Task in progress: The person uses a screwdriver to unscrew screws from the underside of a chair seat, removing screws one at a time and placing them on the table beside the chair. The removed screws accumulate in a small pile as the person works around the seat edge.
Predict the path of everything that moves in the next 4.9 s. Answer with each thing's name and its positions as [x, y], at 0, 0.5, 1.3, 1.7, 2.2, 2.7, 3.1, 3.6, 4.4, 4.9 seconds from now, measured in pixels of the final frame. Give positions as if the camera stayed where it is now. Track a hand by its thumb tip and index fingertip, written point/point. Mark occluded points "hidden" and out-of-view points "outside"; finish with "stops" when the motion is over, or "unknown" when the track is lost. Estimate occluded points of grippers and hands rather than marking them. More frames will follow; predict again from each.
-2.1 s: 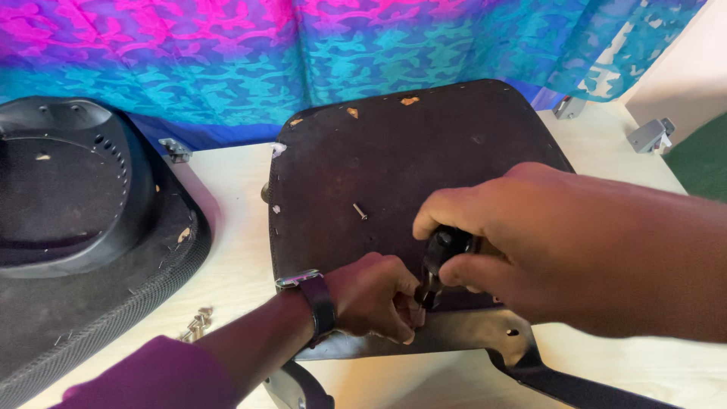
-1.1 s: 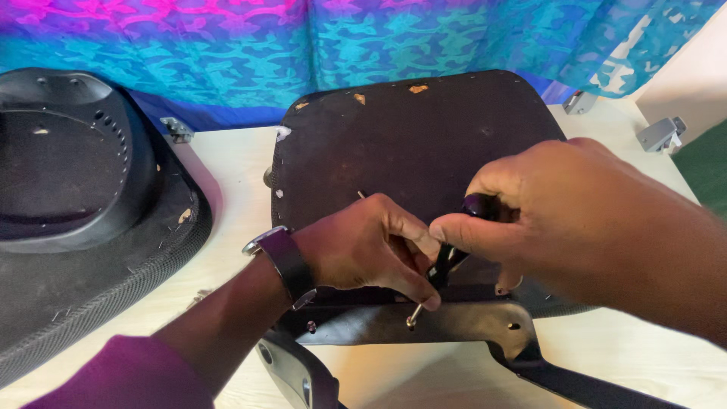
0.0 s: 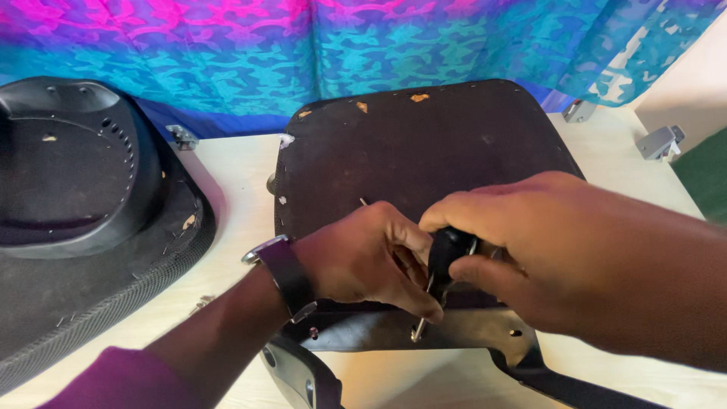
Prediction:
black-handled screwdriver: [442, 267] [453, 263] [447, 253] [441, 263] [442, 257] [449, 255] [449, 244] [453, 248] [455, 247] [454, 257]
left hand: [435, 318]/[420, 301] [444, 326]/[423, 297] [438, 319]/[413, 289] [430, 314]/[444, 291] [435, 312]/[445, 285] [446, 317]/[449, 286] [437, 299]/[436, 267] [444, 310]/[433, 278] [443, 310]/[441, 279] [444, 320]/[450, 290]
right hand: [454, 279]/[441, 263] [456, 291]/[485, 279] [435, 277]/[483, 262] [447, 281]/[449, 270] [437, 273]/[444, 261] [431, 273]/[488, 270] [429, 265]/[480, 259] [431, 273]/[487, 268] [433, 275]/[489, 269] [432, 283]/[494, 282]

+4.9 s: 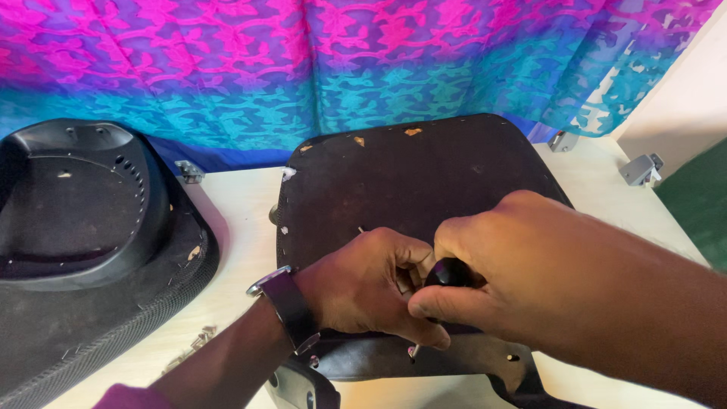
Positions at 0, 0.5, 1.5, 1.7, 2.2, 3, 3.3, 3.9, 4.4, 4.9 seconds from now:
black-handled screwdriver: [444, 281] [441, 281] [444, 286] [442, 289] [445, 279] [455, 267] [452, 266] [454, 266] stops
left hand: [438, 342]/[443, 313] [437, 343]/[439, 312] [436, 349]/[442, 322] [437, 349]/[443, 322] [439, 341]/[448, 312] [396, 355]/[390, 333] [391, 370]/[383, 342] [415, 382]/[383, 349] [407, 364]/[425, 356] [413, 370]/[399, 345]
right hand: [423, 305]/[481, 303] [419, 309]/[479, 304] [420, 316]/[478, 312] [417, 319]/[474, 315] [421, 309]/[479, 305] [438, 282]/[486, 269] [434, 289]/[472, 271] [434, 288]/[472, 264] [432, 289]/[474, 269] [438, 284]/[473, 262]

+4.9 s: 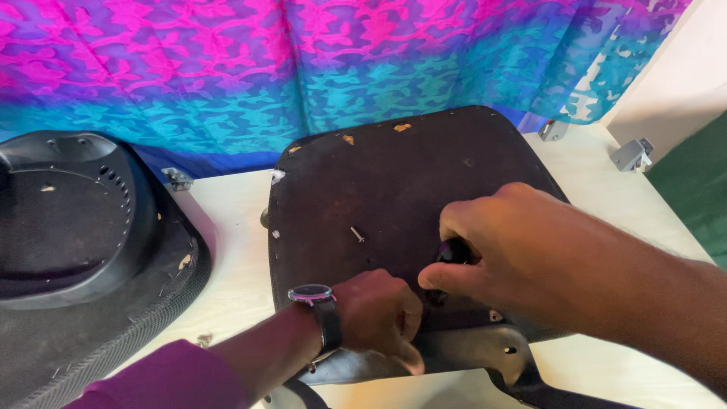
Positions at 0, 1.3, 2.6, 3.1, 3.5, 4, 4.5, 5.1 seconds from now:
left hand: [410, 369]/[395, 345] [408, 366]/[400, 349] [411, 369]/[428, 357] [402, 359]/[424, 357] [408, 363]/[405, 356] stops

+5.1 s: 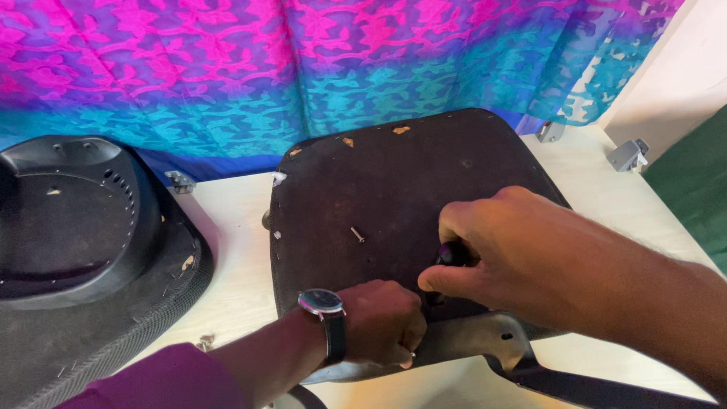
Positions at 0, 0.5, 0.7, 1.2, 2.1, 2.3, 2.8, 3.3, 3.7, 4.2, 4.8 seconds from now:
black-handled screwdriver: [448, 264] [456, 256] [469, 242] [456, 283] [445, 280] [446, 285] [453, 299] [450, 309] [448, 316] [458, 299] [464, 304]
left hand: [402, 360]/[406, 353] [408, 365]/[409, 353] [413, 361]/[418, 355] [411, 363]/[416, 355] [408, 366]/[404, 354] [407, 367]/[408, 355] [407, 366]/[407, 358] [409, 358]/[407, 359] [403, 352]/[408, 356] [396, 355]/[420, 358] [404, 358]/[417, 358]
right hand: [427, 285]/[465, 258] [435, 275]/[476, 258] [452, 262]/[491, 245] [451, 280]/[488, 271] [437, 299]/[477, 285] [435, 308]/[478, 292] [443, 324]/[476, 298] [466, 379]/[442, 369] [474, 342]/[461, 316] [477, 319]/[466, 296] [472, 326]/[461, 297]

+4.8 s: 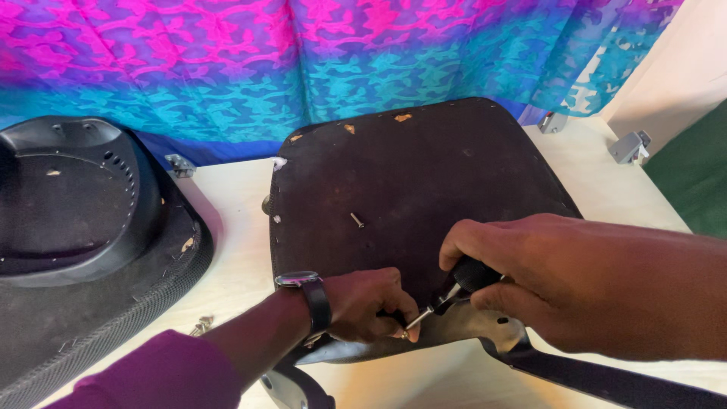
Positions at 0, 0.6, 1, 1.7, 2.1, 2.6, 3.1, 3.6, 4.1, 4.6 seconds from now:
black-handled screwdriver: [461, 284] [461, 298] [455, 298] [471, 291] [475, 289] [476, 285] [473, 263] [462, 226] [452, 257] [442, 242]
left hand: [401, 340]/[414, 340] [399, 339]/[408, 337] [400, 339]/[412, 339] [404, 341]/[417, 337] [402, 333]/[412, 326] [402, 329]/[404, 303] [409, 334]/[403, 304] [401, 326]/[386, 289] [401, 330]/[380, 309] [403, 334]/[384, 312]
right hand: [469, 304]/[459, 277] [470, 321]/[452, 290] [463, 321]/[449, 297] [477, 314]/[462, 281] [487, 311]/[475, 273] [487, 304]/[472, 271] [491, 284]/[483, 255] [472, 244]/[458, 220] [455, 283]/[455, 269] [422, 265]/[447, 249]

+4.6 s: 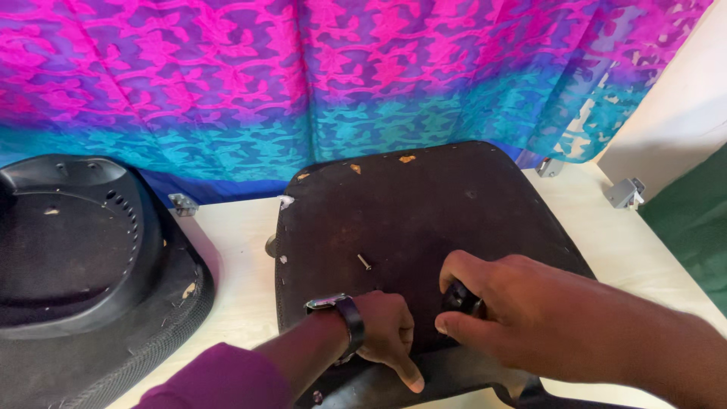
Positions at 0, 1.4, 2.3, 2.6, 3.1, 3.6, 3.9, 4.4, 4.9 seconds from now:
black-handled screwdriver: [459, 301] [461, 304] [480, 318] [476, 328] [476, 335] [473, 338] [471, 346] [443, 365] [454, 354]
left hand: [413, 389]/[391, 364] [412, 389]/[388, 356] [423, 391]/[442, 353] [413, 398]/[413, 373] [410, 401]/[412, 389] [414, 398]/[412, 382] [413, 399]/[417, 385] [426, 388]/[437, 376] [411, 404]/[425, 379]
right hand: [440, 326]/[463, 307] [443, 330]/[465, 318] [476, 345]/[480, 324] [463, 352]/[470, 336] [465, 360]/[470, 346] [466, 369]/[467, 349] [457, 370]/[462, 352] [434, 392]/[447, 362] [428, 389]/[455, 342]

